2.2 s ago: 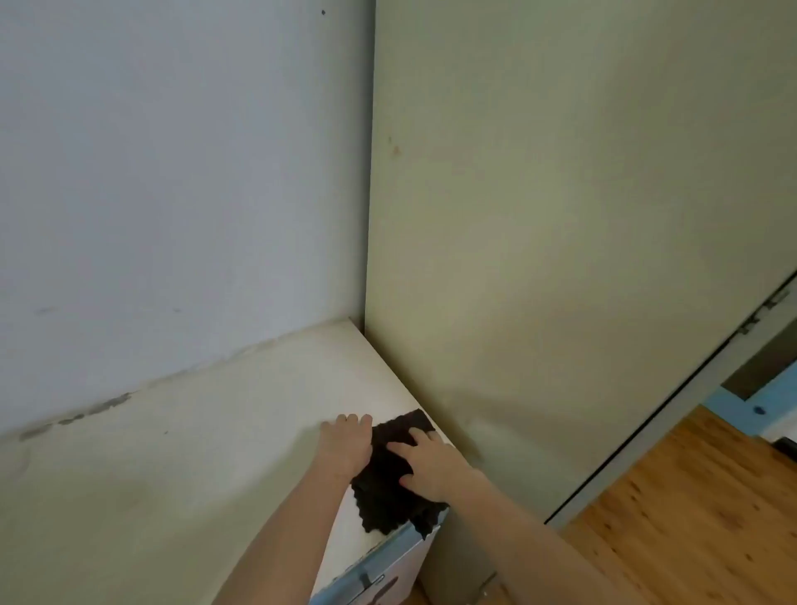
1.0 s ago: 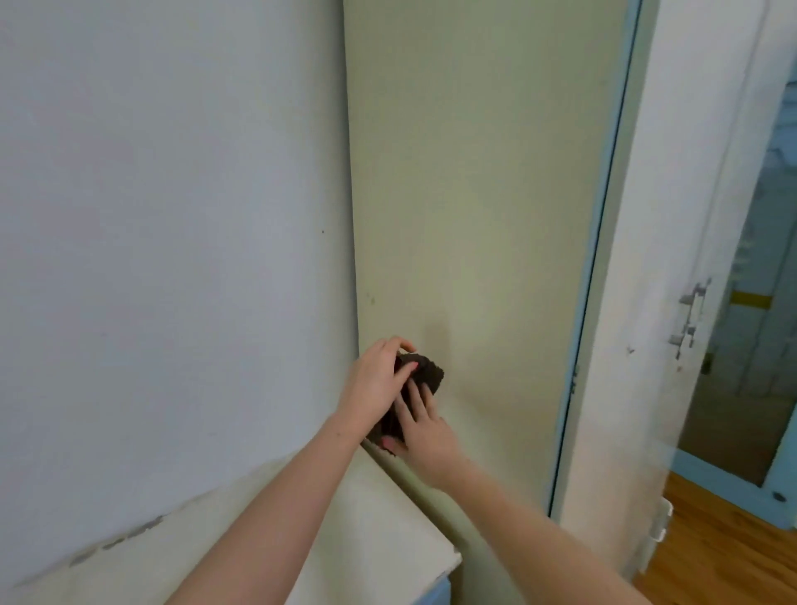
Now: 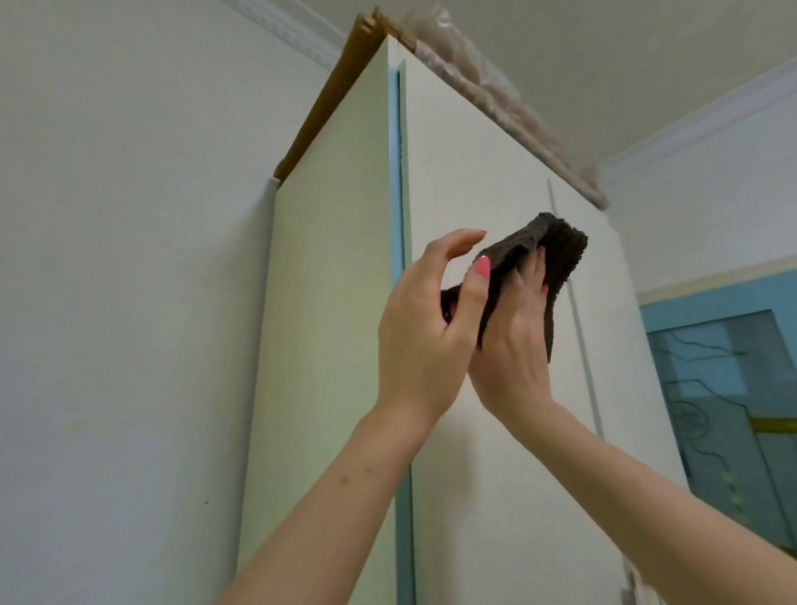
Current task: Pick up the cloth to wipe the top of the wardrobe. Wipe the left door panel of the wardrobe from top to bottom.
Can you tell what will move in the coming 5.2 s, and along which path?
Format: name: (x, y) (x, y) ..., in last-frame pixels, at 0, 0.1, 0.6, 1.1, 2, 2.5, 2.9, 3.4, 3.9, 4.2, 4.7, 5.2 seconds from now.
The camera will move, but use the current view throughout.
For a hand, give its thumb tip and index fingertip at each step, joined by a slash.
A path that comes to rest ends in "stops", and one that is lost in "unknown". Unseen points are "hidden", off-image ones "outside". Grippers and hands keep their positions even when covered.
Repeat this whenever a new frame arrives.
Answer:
dark brown cloth: (521, 277) (539, 263) (481, 224) (470, 160) (524, 240) (557, 303) (572, 323) (540, 287) (493, 259) (445, 356) (496, 416) (561, 392)
left hand: (486, 262)/(488, 233) (496, 260)/(496, 224) (444, 213)/(438, 168) (461, 217)/(462, 180) (529, 262)/(530, 232) (521, 278)/(520, 257) (545, 310)/(545, 287) (534, 326)/(537, 297) (506, 329)/(509, 286) (477, 344)/(472, 296) (522, 391)/(499, 340) (573, 392)/(547, 350)
right hand: (456, 294)/(498, 248) (489, 274)/(537, 230) (453, 240)/(471, 177) (438, 153)/(436, 127) (499, 250)/(501, 233) (542, 313)/(538, 279) (551, 333)/(553, 297) (517, 284)/(526, 252) (473, 253)/(477, 217) (428, 391)/(408, 349) (492, 444)/(469, 414) (550, 413)/(535, 381)

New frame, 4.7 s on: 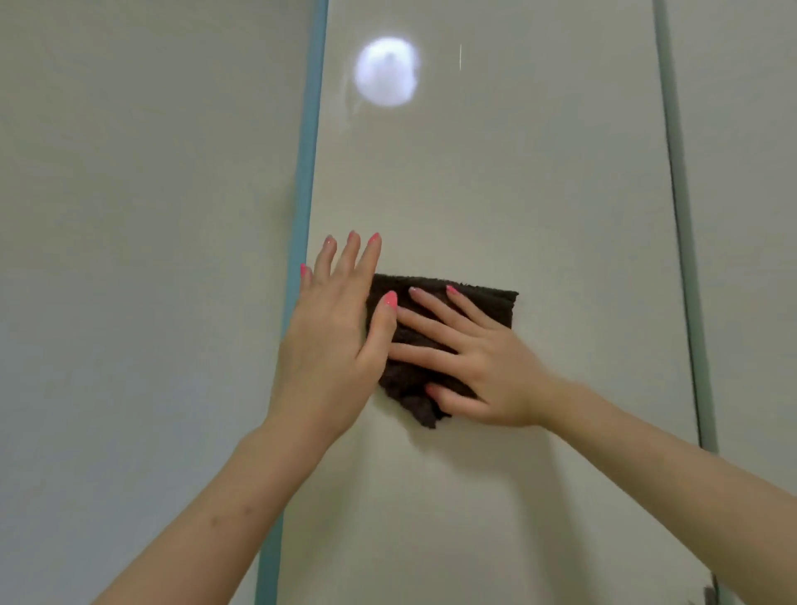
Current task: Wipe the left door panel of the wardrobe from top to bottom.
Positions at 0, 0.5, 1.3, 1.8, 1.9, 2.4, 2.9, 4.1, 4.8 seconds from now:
dark brown cloth: (433, 339) (593, 316) (642, 389) (511, 387) (507, 305) (405, 389) outside (656, 522) (655, 586)
left hand: (390, 294)/(378, 228) (520, 303)/(493, 242) (575, 383)/(531, 315) (466, 410)/(434, 340) (448, 401)/(415, 333) (373, 454)/(370, 393) (393, 505)/(398, 466) (531, 528)/(531, 497) (513, 572)/(516, 540)
right hand: (426, 373)/(386, 333) (568, 346)/(543, 300) (612, 419)/(587, 368) (491, 427)/(456, 377) (472, 332)/(461, 277) (404, 422)/(357, 387) outside (621, 525)/(624, 473) (621, 582)/(637, 529)

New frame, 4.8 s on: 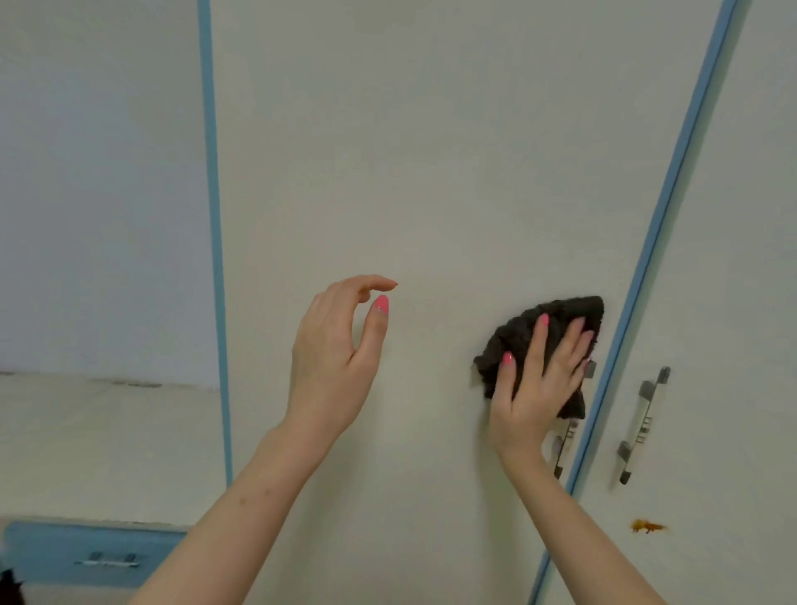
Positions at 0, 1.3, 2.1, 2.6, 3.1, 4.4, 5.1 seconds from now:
dark brown cloth: (543, 354) (295, 483) (499, 514) (508, 530) outside (435, 581) outside
left hand: (377, 300)/(394, 284) (219, 374)/(240, 363) (349, 455)/(373, 441) (358, 571)/(377, 559) outside outside outside
right hand: (514, 349)/(547, 315) (276, 500)/(240, 474) (492, 523)/(460, 510) (493, 537)/(472, 515) outside (423, 590)/(403, 570) outside

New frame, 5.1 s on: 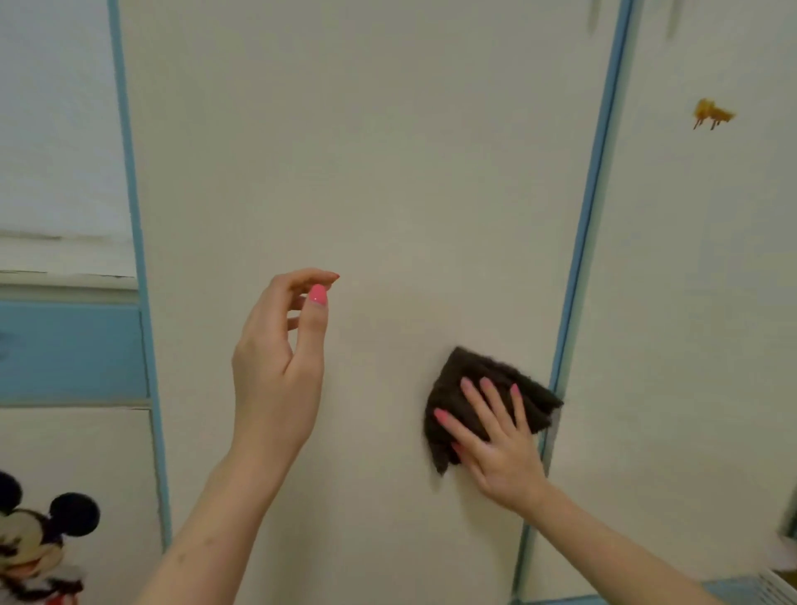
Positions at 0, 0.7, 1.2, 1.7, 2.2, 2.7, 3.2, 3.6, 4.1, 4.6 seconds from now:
dark brown cloth: (483, 403) (366, 485) (271, 439) (242, 512) (359, 466) (462, 464) (497, 508) (533, 211) outside outside
left hand: (316, 288)/(341, 278) (263, 328)/(285, 314) (202, 351)/(228, 337) (185, 389)/(212, 374) (243, 402)/(268, 387) (311, 389)/(334, 381) (354, 398)/(378, 389) (386, 295)/(414, 288) outside outside
right hand: (456, 432)/(438, 398) (371, 500)/(325, 488) (240, 460)/(211, 426) (210, 544)/(177, 521) (354, 484)/(312, 464) (466, 468)/(423, 463) (511, 519)/(466, 522) (523, 230)/(499, 204) outside outside

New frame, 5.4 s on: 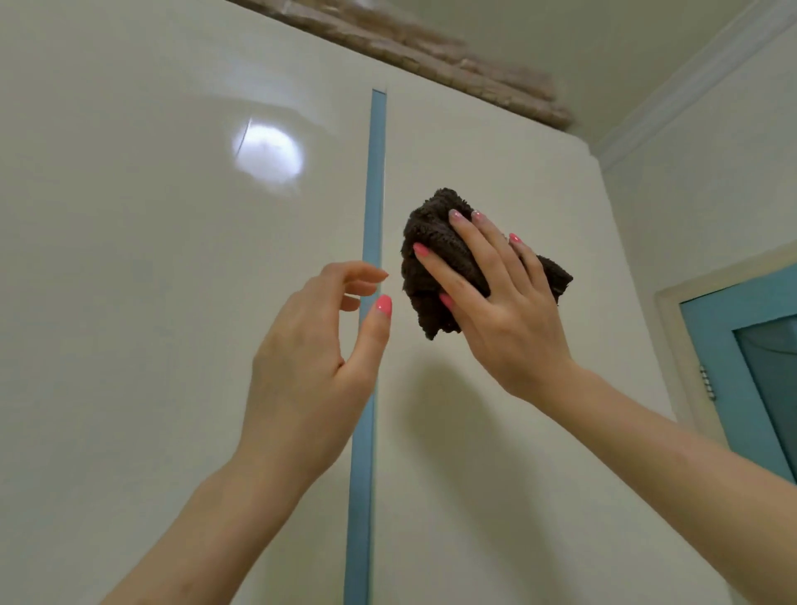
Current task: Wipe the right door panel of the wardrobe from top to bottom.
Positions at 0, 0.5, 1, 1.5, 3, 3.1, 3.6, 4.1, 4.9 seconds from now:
dark brown cloth: (471, 262) (479, 167) (408, 178) (476, 177) (504, 276) (543, 250) (403, 290) (419, 364) (593, 333)
left hand: (387, 299)/(392, 273) (380, 228)/(387, 214) (403, 248)/(404, 227) (424, 254)/(418, 224) (536, 324)/(525, 282) (520, 327)/(510, 284) (487, 338)/(477, 299) (416, 346)/(423, 312) (539, 405)/(530, 365)
right hand: (454, 279)/(430, 239) (459, 151)/(474, 125) (371, 185)/(362, 156) (440, 164)/(443, 144) (488, 294)/(469, 261) (520, 248)/(519, 218) (396, 318)/(364, 285) (411, 398)/(372, 371) (572, 344)/(560, 310)

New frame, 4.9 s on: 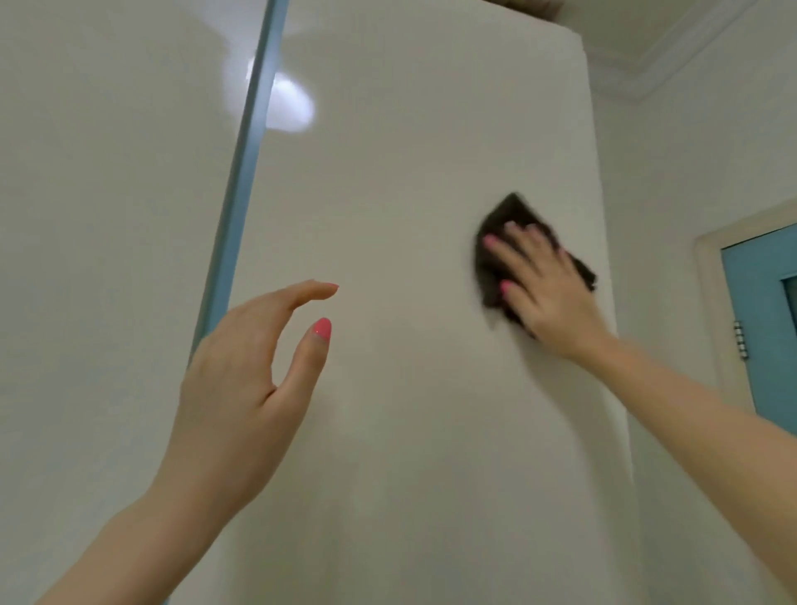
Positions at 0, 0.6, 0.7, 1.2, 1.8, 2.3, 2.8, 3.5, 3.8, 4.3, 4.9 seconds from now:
dark brown cloth: (526, 264) (600, 269) (594, 283) (545, 327) (335, 325) (462, 424) (416, 568) (602, 458) outside outside outside
left hand: (325, 326)/(345, 283) (443, 403)/(436, 355) (436, 419)/(430, 368) (399, 454)/(406, 408) (228, 493)/(250, 435) (235, 548)/(264, 494) (345, 603)/(359, 555) outside outside outside outside
right hand: (500, 278)/(490, 238) (576, 284)/(568, 238) (567, 300)/(562, 254) (519, 356)/(500, 311) (297, 362)/(280, 310) (433, 458)/(413, 406) outside/(362, 579) (571, 479)/(568, 428) outside outside outside

